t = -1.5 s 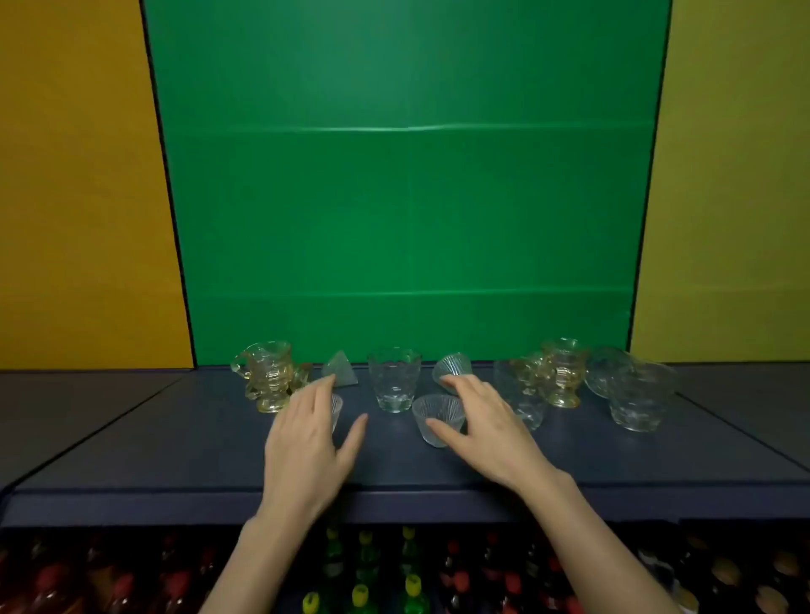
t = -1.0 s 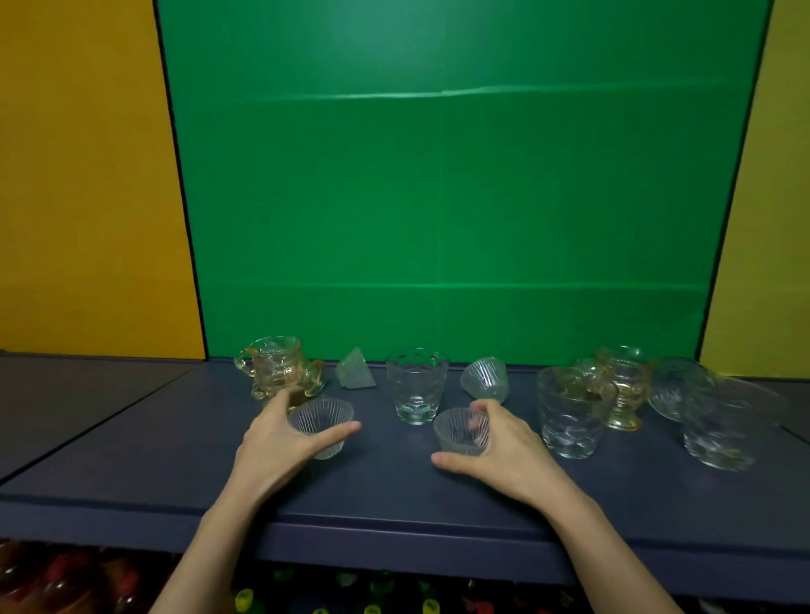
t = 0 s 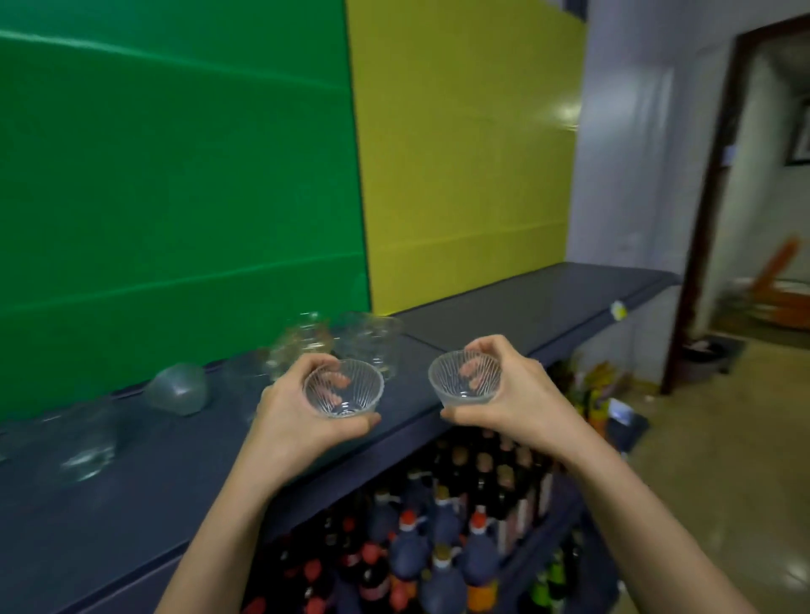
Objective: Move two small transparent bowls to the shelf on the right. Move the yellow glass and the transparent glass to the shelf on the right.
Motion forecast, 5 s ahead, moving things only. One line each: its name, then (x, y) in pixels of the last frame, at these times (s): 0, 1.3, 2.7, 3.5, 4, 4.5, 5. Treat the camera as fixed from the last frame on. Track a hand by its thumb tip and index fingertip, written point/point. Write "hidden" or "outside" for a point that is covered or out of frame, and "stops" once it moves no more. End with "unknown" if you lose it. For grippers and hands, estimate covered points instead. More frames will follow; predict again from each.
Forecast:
small ribbed transparent bowl: (343, 390) (559, 285) (526, 303) stops
small ribbed transparent bowl: (464, 379) (590, 286) (547, 296) stops
left hand: (378, 425)/(349, 369) (586, 295)/(547, 278) (535, 324)/(526, 315) (371, 604)/outside outside outside outside
right hand: (438, 413)/(461, 350) (583, 297)/(581, 270) (559, 294)/(542, 284) (374, 482)/(330, 464) (54, 478)/(62, 400) outside/(79, 357) outside/(85, 379)

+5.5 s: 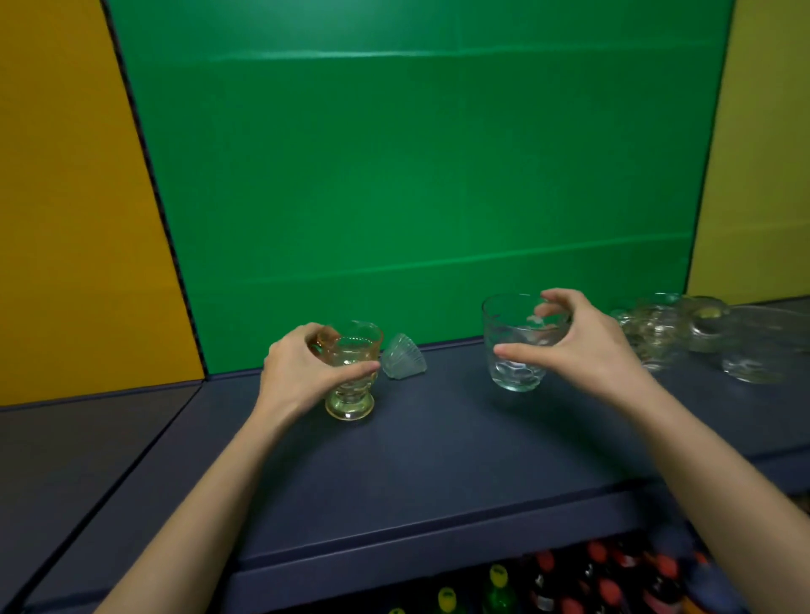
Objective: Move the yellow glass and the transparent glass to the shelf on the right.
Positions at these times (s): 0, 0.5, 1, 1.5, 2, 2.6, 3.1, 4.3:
yellow footed glass with handle: (351, 370) (676, 331) outside outside outside outside outside hidden
transparent dimpled glass tumbler: (521, 342) outside outside outside outside outside outside hidden
left hand: (380, 365)/(341, 337) (757, 333)/(662, 288) outside outside outside outside outside outside
right hand: (494, 350)/(538, 288) outside outside outside outside outside outside outside

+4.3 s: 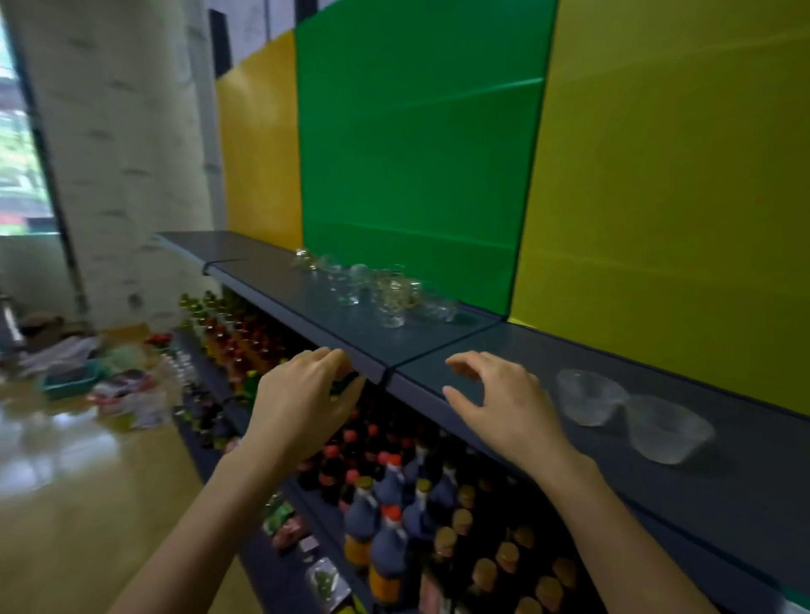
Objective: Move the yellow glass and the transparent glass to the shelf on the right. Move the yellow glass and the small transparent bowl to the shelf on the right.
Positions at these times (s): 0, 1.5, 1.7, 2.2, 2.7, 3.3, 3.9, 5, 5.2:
yellow footed glass with handle: (304, 260) (304, 260) (304, 260) (304, 260) (304, 256) (297, 248) (255, 252) (446, 346) (478, 344)
small ribbed transparent bowl: (325, 261) (325, 261) (325, 261) (325, 261) (322, 259) (313, 258) (269, 263) (537, 412) (589, 422)
left hand: (364, 379)/(345, 380) (246, 259)/(248, 256) (261, 257)/(264, 253) (293, 244)/(301, 247) (297, 245)/(305, 257) (291, 250)/(306, 232) (241, 255)/(271, 230) (444, 366)/(475, 306) (477, 371)/(517, 309)
right hand: (439, 381)/(440, 353) (271, 260)/(283, 256) (284, 256)/(298, 252) (315, 250)/(336, 264) (317, 250)/(322, 264) (302, 256)/(324, 251) (262, 265)/(289, 251) (505, 405)/(589, 388) (549, 419)/(636, 407)

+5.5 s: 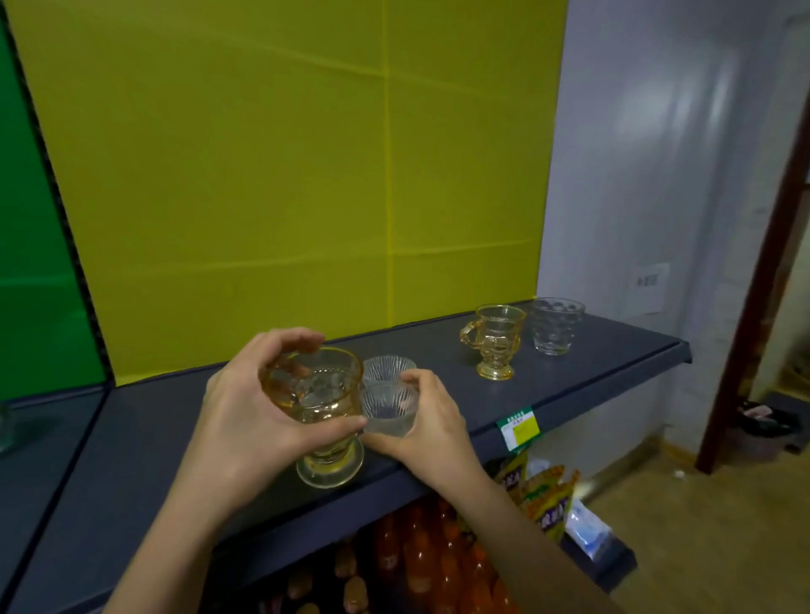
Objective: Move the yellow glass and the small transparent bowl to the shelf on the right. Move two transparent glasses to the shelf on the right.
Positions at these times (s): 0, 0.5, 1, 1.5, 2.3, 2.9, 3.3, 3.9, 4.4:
yellow footed glass with handle: (319, 414) (473, 354) (484, 363) (475, 360) stops
left hand: (369, 433)/(335, 340) (535, 352)/(469, 288) (525, 356)/(479, 310) (513, 338)/(462, 297) outside unknown
right hand: (357, 432)/(396, 371) (516, 380)/(504, 359) (570, 375)/(558, 362) (551, 358)/(534, 343) outside outside outside outside outside

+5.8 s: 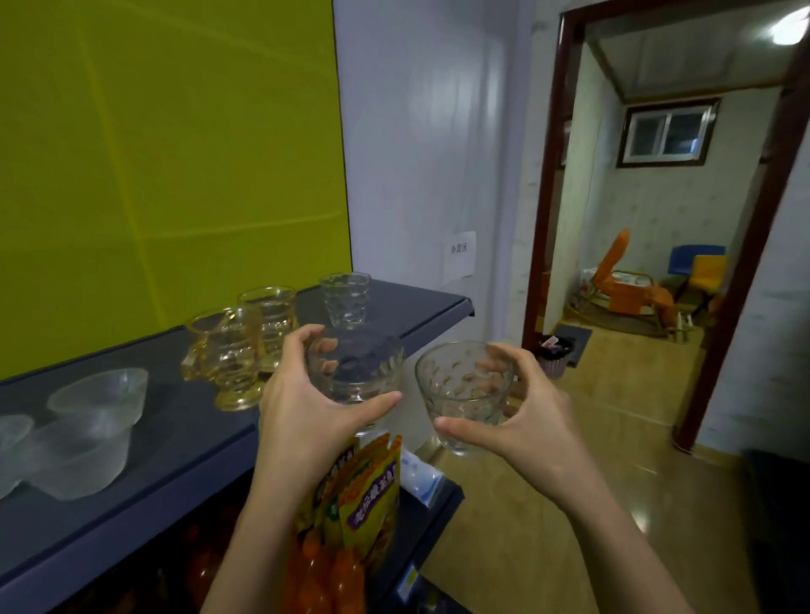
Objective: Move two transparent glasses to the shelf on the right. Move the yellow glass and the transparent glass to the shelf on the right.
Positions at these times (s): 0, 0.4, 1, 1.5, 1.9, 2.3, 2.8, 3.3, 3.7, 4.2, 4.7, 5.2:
transparent dimpled glass tumbler: (357, 377) (377, 310) (367, 301) (353, 301) stops
transparent dimpled glass tumbler: (466, 394) (446, 306) (405, 289) (391, 287) stops
left hand: (402, 400)/(331, 322) (415, 327)/(354, 278) (400, 303)/(340, 279) (380, 297)/(322, 277) (391, 280)/(349, 262) (334, 361)/(298, 384) unknown
right hand: (432, 429)/(480, 341) (433, 319)/(452, 270) (403, 296)/(400, 262) (391, 292)/(386, 261) (414, 264)/(404, 232) (366, 327)/(340, 314) outside unknown

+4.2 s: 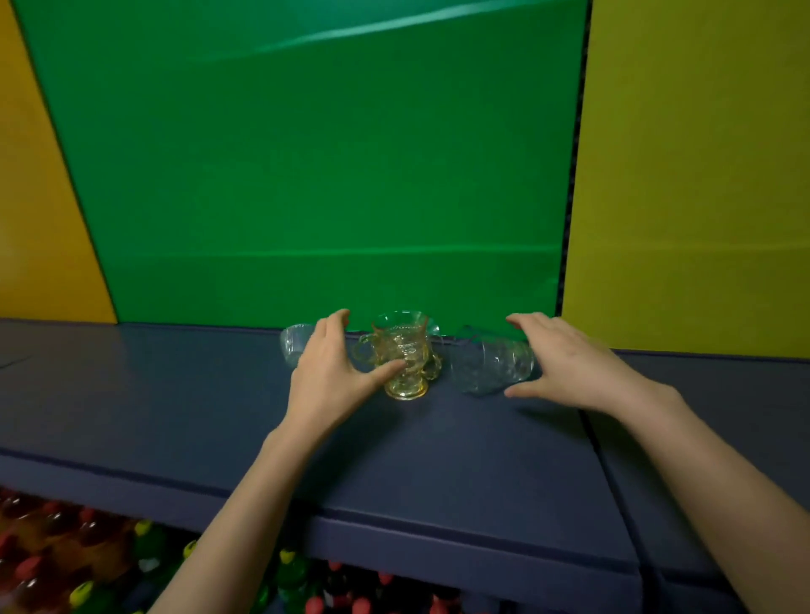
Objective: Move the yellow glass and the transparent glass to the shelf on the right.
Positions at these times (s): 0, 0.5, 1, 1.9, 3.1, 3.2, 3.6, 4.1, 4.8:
yellow footed glass with handle: (404, 356) (407, 357) (412, 357) outside outside outside outside outside outside
transparent dimpled glass tumbler: (494, 361) (483, 363) (530, 379) hidden hidden hidden hidden outside hidden
left hand: (407, 360)/(350, 306) (412, 348)/(387, 310) (420, 350)/(397, 315) outside unknown
right hand: (498, 394)/(503, 310) (477, 397)/(474, 318) (488, 393)/(535, 350) unknown

